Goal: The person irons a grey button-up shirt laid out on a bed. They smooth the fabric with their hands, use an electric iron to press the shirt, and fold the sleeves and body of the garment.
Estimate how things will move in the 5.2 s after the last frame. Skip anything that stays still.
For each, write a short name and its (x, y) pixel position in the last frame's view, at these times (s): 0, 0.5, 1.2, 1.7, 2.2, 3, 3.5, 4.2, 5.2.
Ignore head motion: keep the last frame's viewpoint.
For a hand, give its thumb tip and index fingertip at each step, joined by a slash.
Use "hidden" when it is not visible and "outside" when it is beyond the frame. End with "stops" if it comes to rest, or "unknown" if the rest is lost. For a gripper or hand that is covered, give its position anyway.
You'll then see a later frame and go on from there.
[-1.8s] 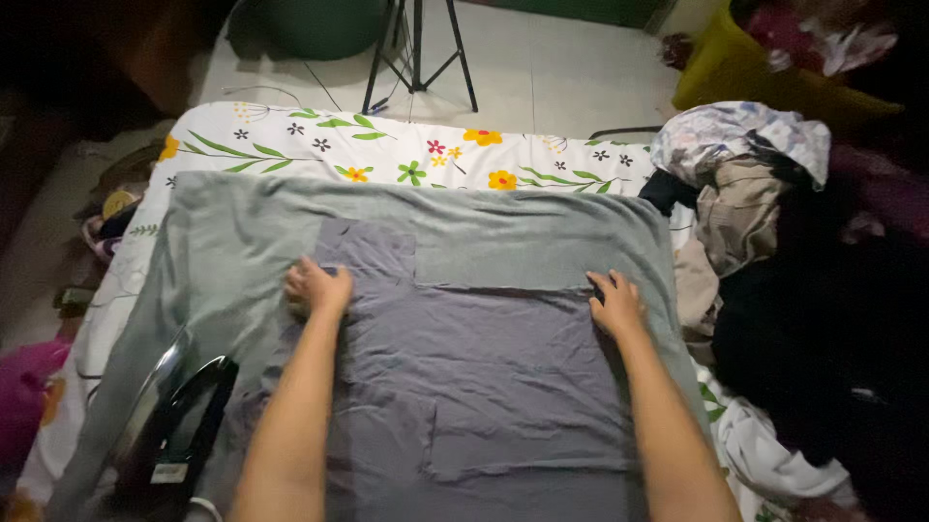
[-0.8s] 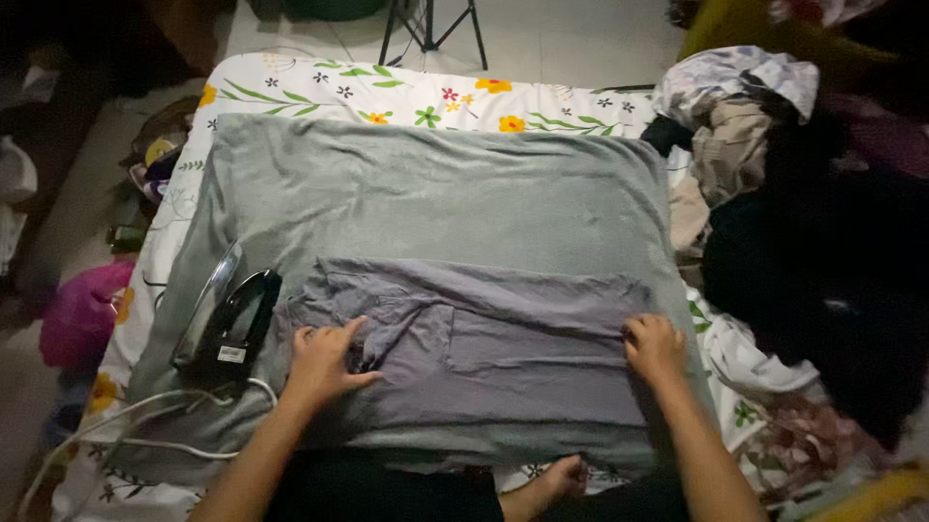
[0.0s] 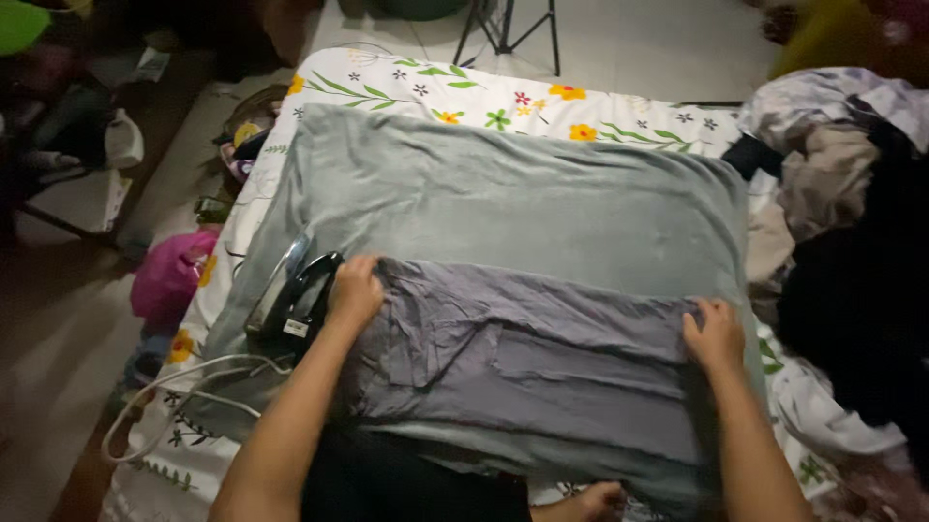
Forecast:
grey shirt: (525, 355) (519, 348) (511, 344) (518, 348) (515, 355) (509, 349) (514, 341) (521, 349) (521, 349)
left hand: (375, 277)/(380, 256) (371, 262)/(377, 256) (381, 251)/(385, 246) (391, 254)/(389, 250) (377, 251)/(378, 244) (442, 316)/(441, 300) (481, 318)/(483, 287) (518, 327)/(526, 289) (417, 317)/(417, 266)
right hand: (687, 316)/(691, 298) (589, 306)/(589, 293) (448, 389)/(437, 370) (411, 376)/(397, 355) (406, 413)/(394, 389) (553, 358)/(550, 343) (679, 314)/(684, 293) (639, 319)/(653, 297) (628, 318)/(646, 291)

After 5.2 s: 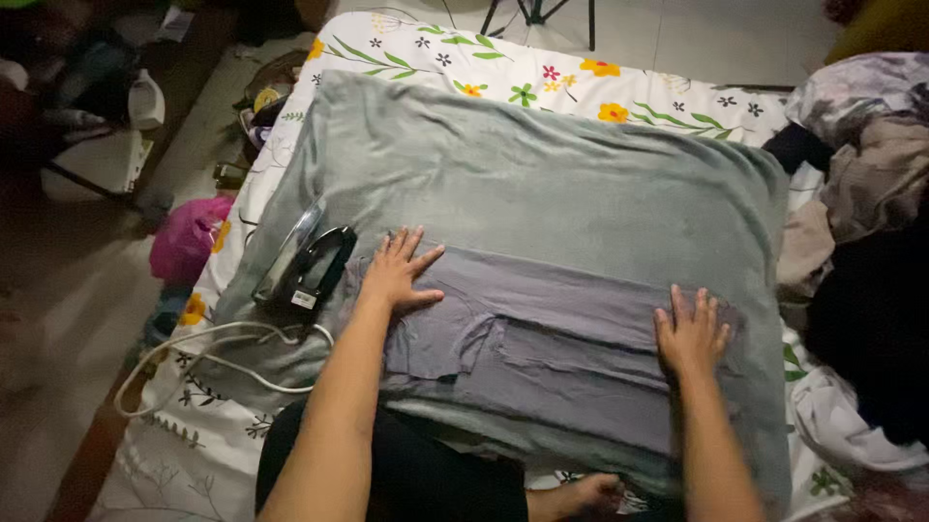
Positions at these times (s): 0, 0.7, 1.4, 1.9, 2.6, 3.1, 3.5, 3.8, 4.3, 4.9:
left hand: (441, 297)/(444, 245) (482, 353)/(485, 308) (439, 361)/(439, 333) (409, 295)/(405, 291) (415, 257)/(400, 246) (409, 256)/(399, 241) (434, 319)/(433, 275) (434, 318)/(435, 269) (435, 303)/(436, 267) (374, 369)/(366, 346)
right hand: (657, 313)/(678, 287) (560, 331)/(572, 297) (495, 359)/(495, 351) (461, 359)/(463, 337) (390, 396)/(387, 352) (391, 398)/(386, 352) (394, 395)/(406, 360) (394, 397)/(402, 357) (394, 394)/(396, 358) (417, 290)/(419, 274)

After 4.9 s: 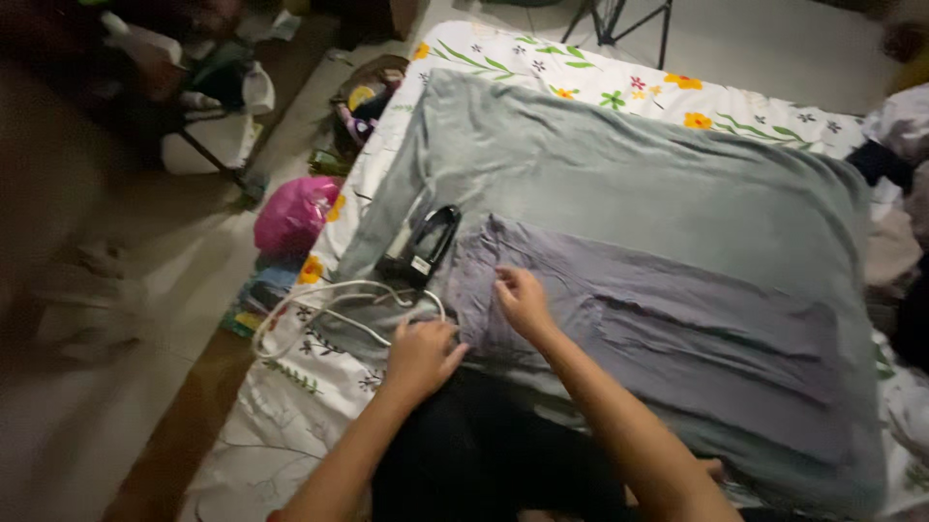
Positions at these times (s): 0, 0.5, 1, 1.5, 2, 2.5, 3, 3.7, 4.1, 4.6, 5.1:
black electric iron with white cord: (421, 244) (423, 241) (479, 227) (666, 327) (569, 319) (554, 319) (553, 326) (543, 328) (528, 327) (516, 323) (509, 324)
left hand: (465, 350)/(455, 331) (364, 306)/(344, 278) (354, 326)/(343, 326) (569, 395)/(564, 389) (494, 372)/(487, 341) (489, 339)/(470, 340) (470, 336)/(468, 335) (455, 334)/(449, 324) (464, 348)/(446, 321) (473, 344)/(434, 306) (461, 332)/(435, 294)
right hand: (497, 285)/(499, 271) (430, 247)/(463, 235) (511, 238)/(514, 225) (658, 312)/(674, 299) (559, 314)/(566, 303) (549, 323)/(555, 310) (552, 327)/(555, 312) (538, 327)/(541, 316) (530, 327)/(533, 319) (525, 324)/(527, 314) (521, 321)/(528, 311)

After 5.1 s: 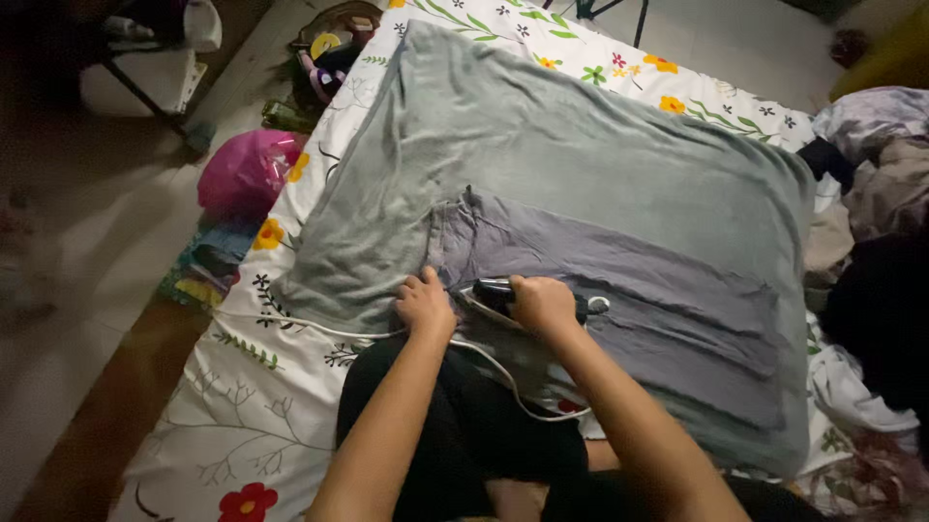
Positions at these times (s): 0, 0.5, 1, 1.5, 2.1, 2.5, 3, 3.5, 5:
black electric iron with white cord: (517, 304) (512, 297) (518, 298) (520, 296) (511, 292) (531, 294) (510, 282) (505, 273) (503, 284)
left hand: (448, 309)/(424, 269) (454, 314)/(424, 273) (457, 318)/(425, 272) (452, 308)/(450, 241) (452, 309)/(447, 241) (459, 315)/(447, 243) (458, 319)/(446, 246) (453, 305)/(450, 242) (463, 321)/(444, 252)
right hand: (513, 300)/(520, 291) (511, 289)/(517, 282) (512, 287)/(520, 280) (516, 286)/(528, 276) (505, 281)/(517, 275) (527, 281)/(542, 277) (500, 256)/(522, 252) (497, 243)/(518, 241) (493, 255)/(513, 251)

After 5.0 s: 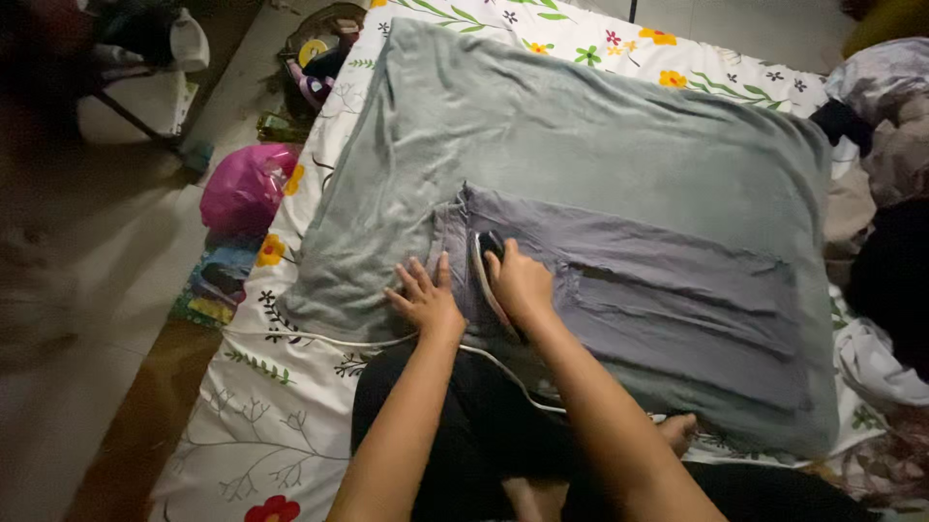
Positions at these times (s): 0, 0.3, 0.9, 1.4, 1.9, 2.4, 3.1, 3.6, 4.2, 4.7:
black electric iron with white cord: (499, 284) (493, 268) (494, 281) (489, 272) (487, 275) (490, 284) (487, 262) (494, 269) (492, 273) (495, 284)
right hand: (487, 255)/(508, 250) (483, 239)/(504, 239) (484, 251)/(503, 248) (480, 240)/(502, 237) (478, 247)/(500, 243) (484, 254)/(507, 254) (479, 229)/(501, 230) (486, 237)/(508, 238) (482, 239)/(504, 241) (484, 253)/(506, 253)

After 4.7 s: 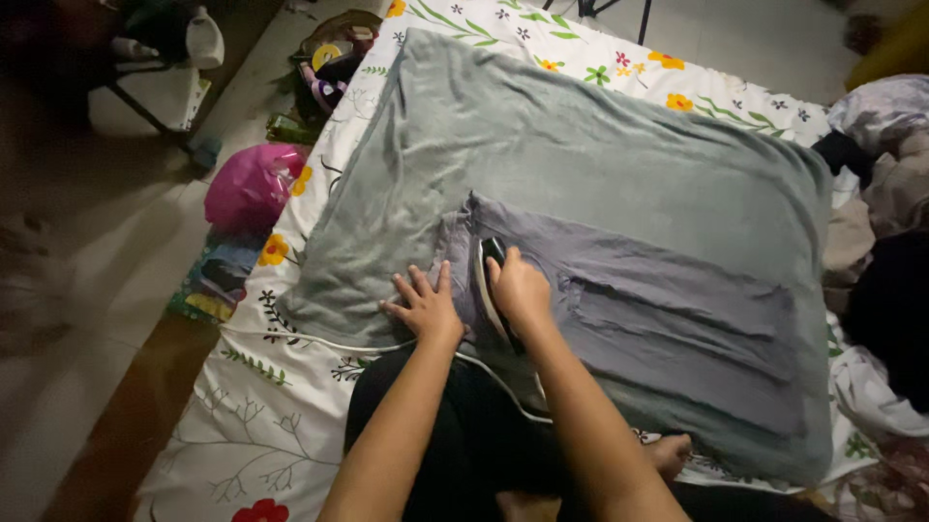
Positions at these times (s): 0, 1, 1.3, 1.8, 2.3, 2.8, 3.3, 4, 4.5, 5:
black electric iron with white cord: (499, 293) (494, 277) (504, 307) (498, 298) (540, 345) (507, 292) (576, 373) (663, 357) (599, 262) (645, 274)
left hand: (460, 323)/(443, 260) (461, 326)/(441, 261) (461, 327)/(442, 262) (467, 332)/(440, 262) (467, 329)/(442, 262) (468, 331)/(444, 265) (472, 327)/(472, 270) (507, 306)/(505, 269) (536, 263)/(514, 219) (534, 256)/(507, 213)
right hand: (489, 261)/(511, 262) (486, 245)/(507, 246) (492, 280)/(514, 280) (489, 267)/(510, 268) (528, 315)/(548, 309) (493, 264)/(513, 261) (562, 353)/(581, 345) (660, 346)/(662, 319) (594, 255)/(600, 240) (629, 269)/(643, 261)

